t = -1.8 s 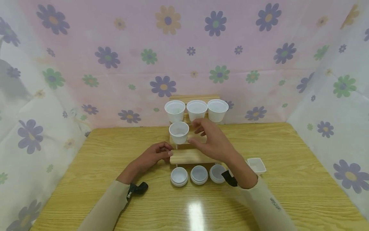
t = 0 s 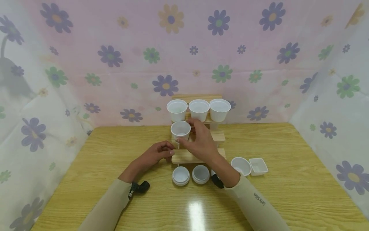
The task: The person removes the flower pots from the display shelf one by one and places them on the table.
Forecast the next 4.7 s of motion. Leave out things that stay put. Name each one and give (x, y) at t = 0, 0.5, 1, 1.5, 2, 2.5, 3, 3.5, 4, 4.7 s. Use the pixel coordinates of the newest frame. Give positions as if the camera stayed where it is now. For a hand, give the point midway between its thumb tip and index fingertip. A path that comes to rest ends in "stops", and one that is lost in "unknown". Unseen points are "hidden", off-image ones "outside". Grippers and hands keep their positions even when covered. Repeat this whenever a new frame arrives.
white plastic flower pot: (180, 132) (181, 131) (181, 132) (181, 134) (179, 137) (178, 139) (181, 143) (189, 146) (196, 149) (209, 150)
right hand: (178, 131) (178, 131) (178, 131) (178, 134) (176, 137) (174, 140) (178, 143) (184, 147) (191, 149) (204, 150)

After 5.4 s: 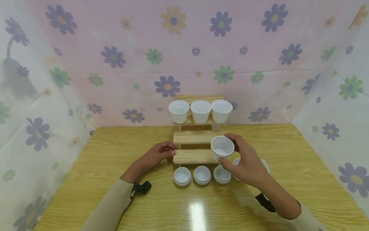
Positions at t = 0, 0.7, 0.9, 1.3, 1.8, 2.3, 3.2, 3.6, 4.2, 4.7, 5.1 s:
white plastic flower pot: (222, 148) (241, 146) (246, 147) (252, 149) (260, 151) (266, 151) (275, 154) (277, 158) (278, 160) (276, 162) (276, 163)
right hand: (218, 148) (235, 144) (240, 146) (245, 148) (253, 150) (259, 151) (271, 154) (274, 158) (275, 161) (273, 162) (273, 163)

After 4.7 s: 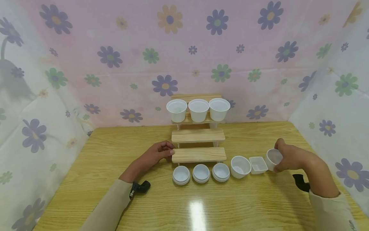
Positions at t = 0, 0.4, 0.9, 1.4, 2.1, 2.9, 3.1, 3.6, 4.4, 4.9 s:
right hand: (271, 160) (271, 160) (269, 161) (266, 158) (255, 138) (244, 122) (241, 119) (235, 115) (228, 111) (224, 108)

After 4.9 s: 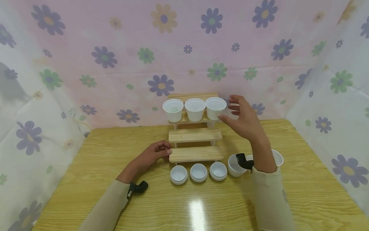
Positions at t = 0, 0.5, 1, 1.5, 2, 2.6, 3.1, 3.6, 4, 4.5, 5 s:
white plastic flower pot: (216, 108) (215, 108) (215, 108) (216, 108) (219, 107) (221, 106) (220, 107) (217, 112) (214, 117) (208, 124) (202, 133)
right hand: (221, 107) (215, 105) (212, 106) (212, 106) (215, 105) (218, 104) (217, 104) (214, 109) (209, 115) (201, 125) (197, 134)

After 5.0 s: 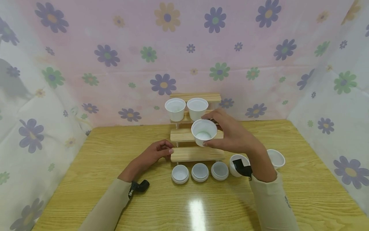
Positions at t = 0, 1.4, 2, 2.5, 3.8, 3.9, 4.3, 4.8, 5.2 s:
white plastic flower pot: (204, 132) (182, 164) (175, 178) (174, 186) (174, 193) stops
right hand: (199, 133) (177, 164) (170, 179) (168, 187) (170, 193) (169, 194) (169, 197) (168, 196) (162, 188)

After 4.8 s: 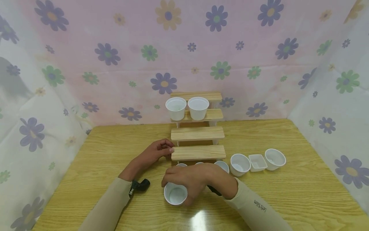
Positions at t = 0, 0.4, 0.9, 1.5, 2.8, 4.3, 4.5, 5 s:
right hand: (169, 196) (163, 187) (163, 169) (168, 155) (190, 114) (195, 104) stops

